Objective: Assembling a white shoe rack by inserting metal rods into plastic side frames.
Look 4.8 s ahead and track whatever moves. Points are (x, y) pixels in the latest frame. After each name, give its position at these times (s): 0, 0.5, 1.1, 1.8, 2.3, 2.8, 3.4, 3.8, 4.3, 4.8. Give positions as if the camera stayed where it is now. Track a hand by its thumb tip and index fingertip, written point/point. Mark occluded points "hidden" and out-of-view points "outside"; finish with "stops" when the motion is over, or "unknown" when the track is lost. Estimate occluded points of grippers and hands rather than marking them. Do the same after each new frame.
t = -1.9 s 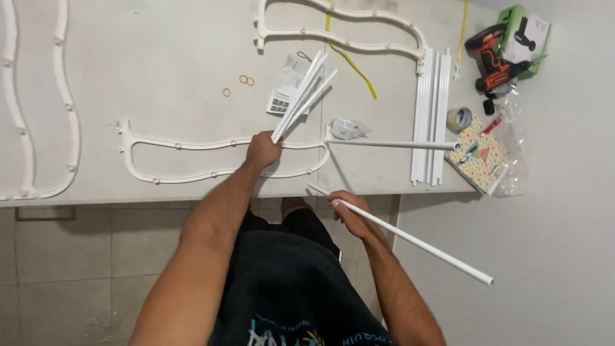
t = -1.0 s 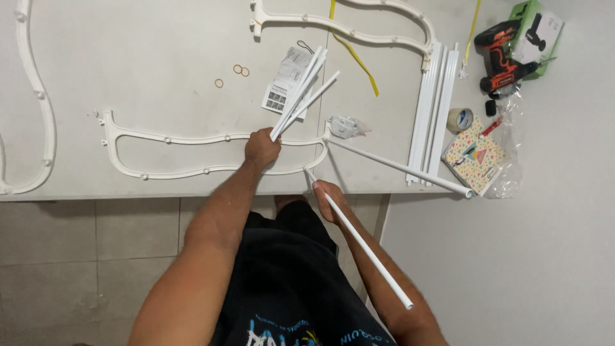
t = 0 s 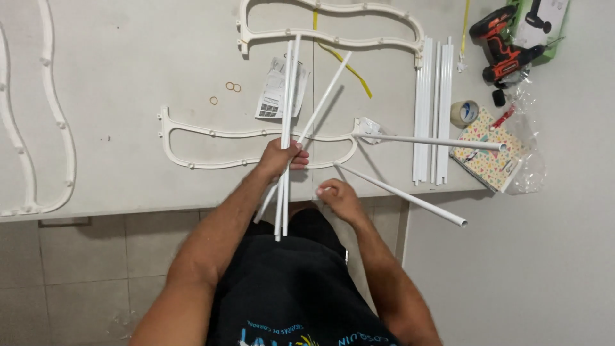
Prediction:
white metal rod: (307, 130) (337, 145) (352, 202) (372, 131) (363, 144) stops
white metal rod: hidden hidden (278, 79) (272, 77) (256, 100) (267, 139) (328, 244) (349, 226) (334, 200) (333, 191)
white metal rod: hidden hidden hidden hidden hidden (250, 137) (243, 99) (260, 91) stops
white metal rod: hidden hidden hidden hidden hidden (247, 139) (242, 113) (259, 83) (259, 81) (256, 85)
left hand: (300, 146)/(301, 148) (268, 125)/(274, 126) (259, 129)/(260, 127) (260, 129)/(261, 126) (258, 130)/(259, 127) (263, 139)/(280, 137) (246, 134)/(251, 132) (258, 132)/(260, 127) stops
right hand: (321, 189)/(322, 187) (310, 156)/(309, 161) (325, 156)/(317, 168) (326, 125)/(323, 137) (313, 138)/(320, 138) (265, 167)/(268, 173) (287, 201)/(285, 199) (312, 189)/(309, 198) (299, 167)/(300, 184) (297, 161)/(301, 178)

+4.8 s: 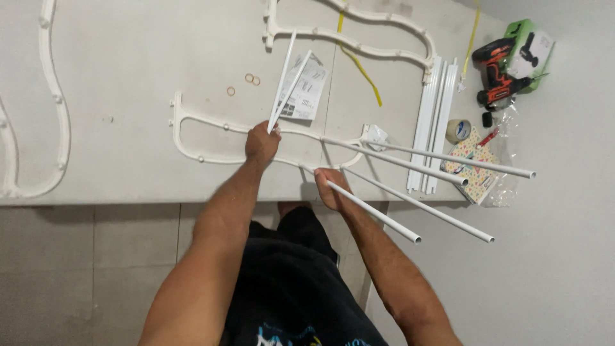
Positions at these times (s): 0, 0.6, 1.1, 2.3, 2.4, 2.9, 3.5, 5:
white metal rod: (360, 203) (375, 186) stops
white metal rod: (290, 93) (279, 173) (291, 187) (330, 151) (340, 145) (334, 135) (343, 126) (343, 126)
white metal rod: (282, 85) (281, 184) (206, 113) (219, 47) (219, 47) (206, 50) (271, 238) (300, 177)
left hand: (277, 130)/(277, 125) (277, 151)/(288, 147) (226, 122)/(231, 120) (227, 123)/(230, 116) (226, 123)/(230, 117) (226, 112)/(231, 117) (219, 114)/(224, 106) (237, 124)/(233, 121)
right hand: (321, 167)/(322, 184) (288, 186)/(288, 198) (270, 182)/(269, 177) (301, 128)/(294, 140) (306, 127)/(299, 138) (288, 122)/(296, 125) (233, 195)/(235, 193) (277, 149)/(270, 169)

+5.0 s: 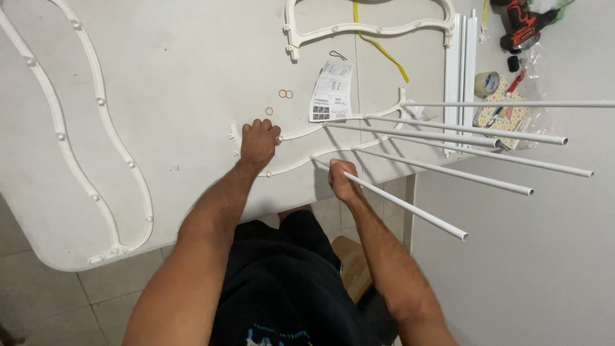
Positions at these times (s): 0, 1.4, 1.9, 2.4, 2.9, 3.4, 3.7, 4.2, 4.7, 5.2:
white metal rod: (386, 196) (398, 185) stops
white metal rod: hidden hidden hidden (586, 90) outside outside (454, 281) (428, 308) (362, 270) (333, 210)
white metal rod: hidden hidden hidden (523, 68) (454, 137) (207, 197) (214, 170) (246, 130) (276, 106) (277, 100)
white metal rod: hidden hidden hidden (525, 69) (457, 136) (210, 192) (219, 166) (248, 123) (274, 100) (274, 95)
right hand: (332, 159)/(330, 178) (454, 138)/(457, 132) (449, 129)/(453, 128) (497, 134)/(494, 132) (495, 240)/(481, 236) (317, 274)/(306, 257) (307, 252)/(307, 236) (325, 212)/(316, 206) (307, 177)/(303, 172) (295, 150)/(288, 156)

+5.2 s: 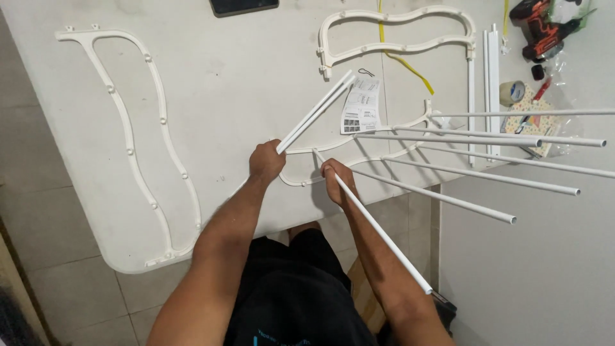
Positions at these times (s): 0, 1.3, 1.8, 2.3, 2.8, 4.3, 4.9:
white metal rod: (371, 220) (382, 175) (386, 170) stops
white metal rod: (309, 122) (293, 127) (283, 127) (300, 163) (358, 222) (362, 201) (357, 227)
white metal rod: (307, 117) (294, 132) (280, 123) (287, 140) (265, 131) (292, 123) (251, 120)
left hand: (281, 153)/(282, 151) (279, 152)/(282, 152) (283, 149)/(288, 151) (287, 168)/(303, 165) (264, 166)/(268, 164) (277, 159)/(269, 156) (250, 148)/(248, 147)
right hand: (328, 167)/(322, 172) (325, 154)/(325, 162) (316, 173)/(323, 168) (283, 198)/(288, 202) (302, 229)/(296, 229) (312, 178)/(317, 195) (312, 202)/(323, 182)

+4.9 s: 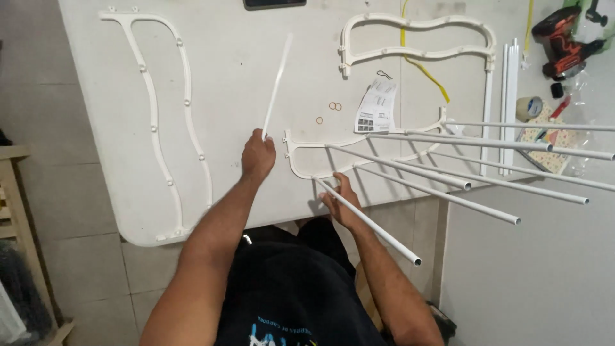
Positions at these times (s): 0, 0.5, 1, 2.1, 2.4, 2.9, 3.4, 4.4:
white metal rod: (270, 113) (257, 116) (266, 137) stops
white wavy plastic side frame: (171, 120) (171, 120) (177, 128) (153, 159) (237, 300) (545, 278) outside (562, 146)
left hand: (267, 139)/(264, 138) (262, 136)/(252, 133) (218, 145)/(204, 139) (183, 262)/(171, 238) outside outside (488, 336)/(491, 321) (476, 154)/(468, 154)
right hand: (322, 196)/(334, 178) (340, 234)/(348, 222) (349, 242)/(354, 236) (395, 258)/(394, 252) (429, 266)/(424, 259) outside outside (527, 165)/(518, 151)

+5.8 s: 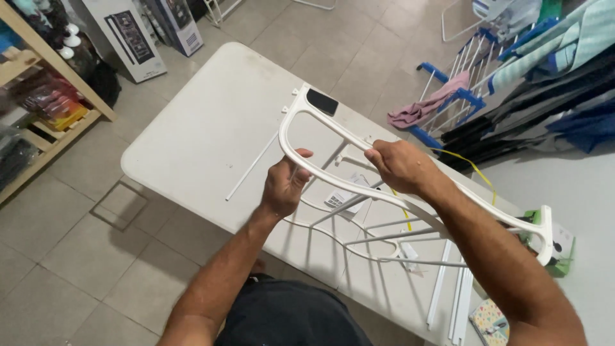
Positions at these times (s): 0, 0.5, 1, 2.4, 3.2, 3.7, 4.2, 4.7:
white wavy plastic side frame: (408, 187) (409, 185) (407, 183) (402, 187) (401, 181) (401, 186) (396, 183) (397, 190)
left hand: (299, 171)/(306, 155) (309, 161)/(319, 173) (306, 163)/(312, 174) (341, 184)/(347, 188) (410, 172)/(403, 186) (408, 171)/(400, 188) (386, 173)/(394, 176) (370, 206)/(376, 207)
right hand: (367, 145)/(377, 160) (369, 144)/(380, 161) (371, 145)/(381, 161) (412, 179)/(408, 167) (420, 175)/(408, 161) (419, 175)/(408, 163) (413, 175)/(413, 167) (379, 210)/(377, 184)

